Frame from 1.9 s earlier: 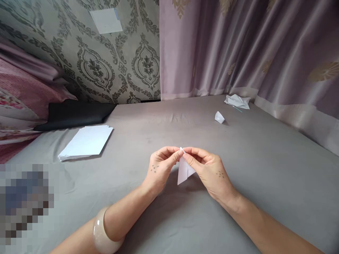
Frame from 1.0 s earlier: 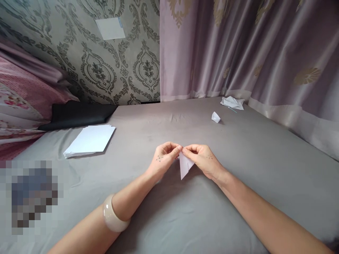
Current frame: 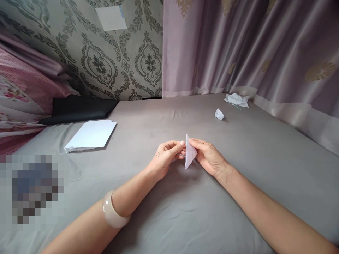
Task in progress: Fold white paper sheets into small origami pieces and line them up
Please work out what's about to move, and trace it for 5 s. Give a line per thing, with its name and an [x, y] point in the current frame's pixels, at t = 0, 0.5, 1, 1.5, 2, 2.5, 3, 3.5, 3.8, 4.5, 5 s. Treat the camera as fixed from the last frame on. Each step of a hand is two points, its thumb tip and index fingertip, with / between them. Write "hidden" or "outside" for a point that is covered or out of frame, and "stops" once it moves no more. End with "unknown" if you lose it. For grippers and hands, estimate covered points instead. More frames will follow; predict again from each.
white folded origami paper: [190, 152] [190, 151] [182, 146] [181, 146] [177, 151] [177, 152] [179, 153] [187, 150] [191, 148] [194, 155] [189, 149]
left hand: [186, 141]/[187, 148] [189, 146]/[190, 149] [184, 149]/[183, 150] [178, 150]/[179, 149] [180, 151]/[179, 139] [177, 150]/[182, 142] [183, 149]/[177, 142] [186, 148]/[186, 146] [190, 149]/[188, 138] [189, 154]/[194, 150] [184, 147]/[188, 145]
right hand: [189, 140]/[187, 144] [192, 139]/[189, 145] [185, 149]/[183, 139] [188, 151]/[185, 148] [187, 153]/[183, 156] [190, 152]/[183, 149] [189, 143]/[184, 144] [193, 139]/[190, 146] [194, 139]/[191, 146] [192, 143]/[193, 153] [191, 145]/[188, 152]

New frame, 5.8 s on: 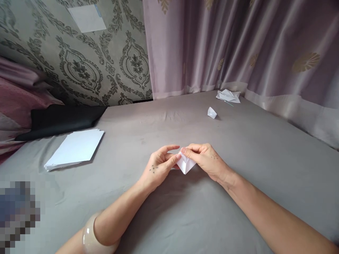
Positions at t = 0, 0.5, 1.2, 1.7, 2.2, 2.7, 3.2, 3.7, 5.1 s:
white folded origami paper: [185, 162] [177, 154] [172, 157] [172, 157] [173, 156] [173, 156] [174, 156] [175, 156] [171, 156]
left hand: [181, 153]/[180, 148] [177, 151]/[174, 148] [165, 155]/[169, 156] [170, 161]/[171, 162] [166, 157]/[167, 160] [166, 156]/[165, 160] [166, 156]/[164, 160] [165, 157]/[174, 158] [163, 156]/[164, 160]
right hand: [182, 147]/[181, 158] [180, 151]/[177, 157] [181, 158]/[170, 159] [182, 164]/[172, 165] [181, 153]/[178, 159] [179, 151]/[181, 157] [178, 152]/[182, 158] [184, 147]/[179, 147] [176, 163]/[169, 156]

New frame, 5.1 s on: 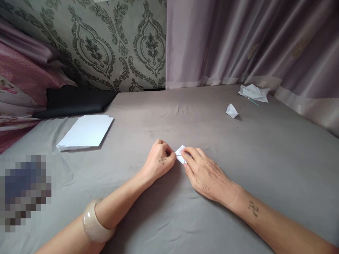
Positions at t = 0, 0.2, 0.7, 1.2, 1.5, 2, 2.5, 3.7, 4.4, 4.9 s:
white folded origami paper: [181, 155] [180, 155] [181, 155] [182, 155] [184, 158] [183, 162] [185, 154] [183, 152] stops
left hand: [172, 154]/[172, 157] [171, 154]/[176, 153] [168, 164]/[173, 165] [178, 153]/[175, 155] [180, 157]/[177, 156] [188, 159]/[180, 146] [187, 159]/[185, 157] [177, 157]/[177, 159] [176, 152]/[174, 156] [176, 152]/[173, 156]
right hand: [186, 164]/[179, 154] [185, 165]/[178, 151] [184, 166]/[178, 154] [185, 154]/[186, 160] [185, 157]/[185, 149] [188, 161]/[187, 159] [187, 160]/[186, 151] [192, 157]/[189, 159] [189, 151]/[190, 156] [188, 151]/[193, 158]

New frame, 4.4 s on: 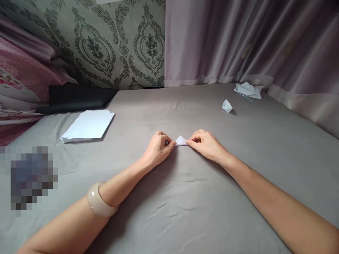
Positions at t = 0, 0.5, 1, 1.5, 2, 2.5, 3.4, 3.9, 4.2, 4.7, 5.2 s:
white folded origami paper: [181, 141] [180, 141] [183, 142] [180, 141] [178, 141] [180, 141] [183, 144] [183, 144] [182, 144] [188, 139] [190, 134]
left hand: [174, 143]/[173, 146] [175, 143]/[172, 147] [175, 143]/[181, 142] [174, 143]/[179, 141] [166, 142]/[171, 140] [174, 151]/[176, 151] [179, 140]/[180, 143] [182, 135]/[181, 138] [186, 135]/[180, 130] [189, 136]/[187, 138] [190, 135]/[187, 136]
right hand: [187, 141]/[188, 147] [186, 141]/[191, 148] [191, 140]/[195, 144] [183, 151]/[178, 144] [177, 153]/[177, 146] [180, 154]/[181, 148] [186, 149]/[181, 152] [189, 140]/[192, 134] [190, 141]/[193, 136] [194, 137]/[194, 134] [195, 137]/[196, 135]

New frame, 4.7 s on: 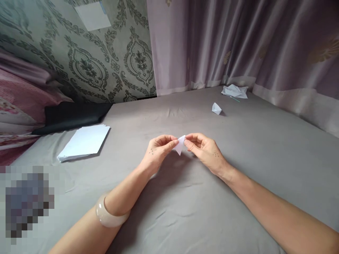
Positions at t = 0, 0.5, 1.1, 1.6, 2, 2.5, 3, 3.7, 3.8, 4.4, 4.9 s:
white folded origami paper: [180, 145] [181, 140] [183, 140] [184, 143] [183, 146] [185, 150] [183, 150] [180, 151] [178, 151] [179, 150] [178, 154]
left hand: [180, 142]/[179, 144] [181, 141]/[179, 142] [182, 145]/[180, 146] [184, 145]/[181, 148] [181, 139]/[185, 144] [185, 146]/[181, 151] [184, 144]/[182, 143] [181, 147]/[178, 147] [179, 147]/[177, 147] [178, 149]/[182, 147] [179, 153]/[183, 152]
right hand: [185, 142]/[185, 139] [186, 142]/[187, 140] [185, 142]/[188, 143] [185, 143]/[186, 146] [186, 143]/[182, 146] [186, 144]/[187, 150] [184, 145]/[187, 142] [183, 148]/[182, 148] [182, 152]/[179, 150] [184, 149]/[182, 152] [185, 151]/[180, 154]

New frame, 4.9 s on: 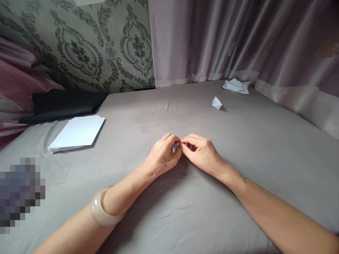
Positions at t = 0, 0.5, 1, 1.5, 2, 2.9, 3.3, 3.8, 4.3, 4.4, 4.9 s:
left hand: [177, 147]/[181, 146] [174, 148]/[182, 146] [168, 149]/[175, 151] [169, 150]/[174, 152] [168, 151]/[175, 150] [168, 153]/[175, 152] [172, 150]/[171, 157] [168, 155]/[171, 159] [169, 153]/[174, 154] [170, 151]/[177, 149] [177, 148]/[180, 140]
right hand: [183, 145]/[178, 148] [185, 147]/[180, 149] [190, 153]/[181, 154] [187, 155]/[177, 152] [179, 153]/[177, 155] [177, 149]/[179, 155] [177, 147]/[180, 152] [181, 152]/[180, 156] [182, 151]/[181, 156] [181, 150]/[180, 151] [182, 149]/[177, 149]

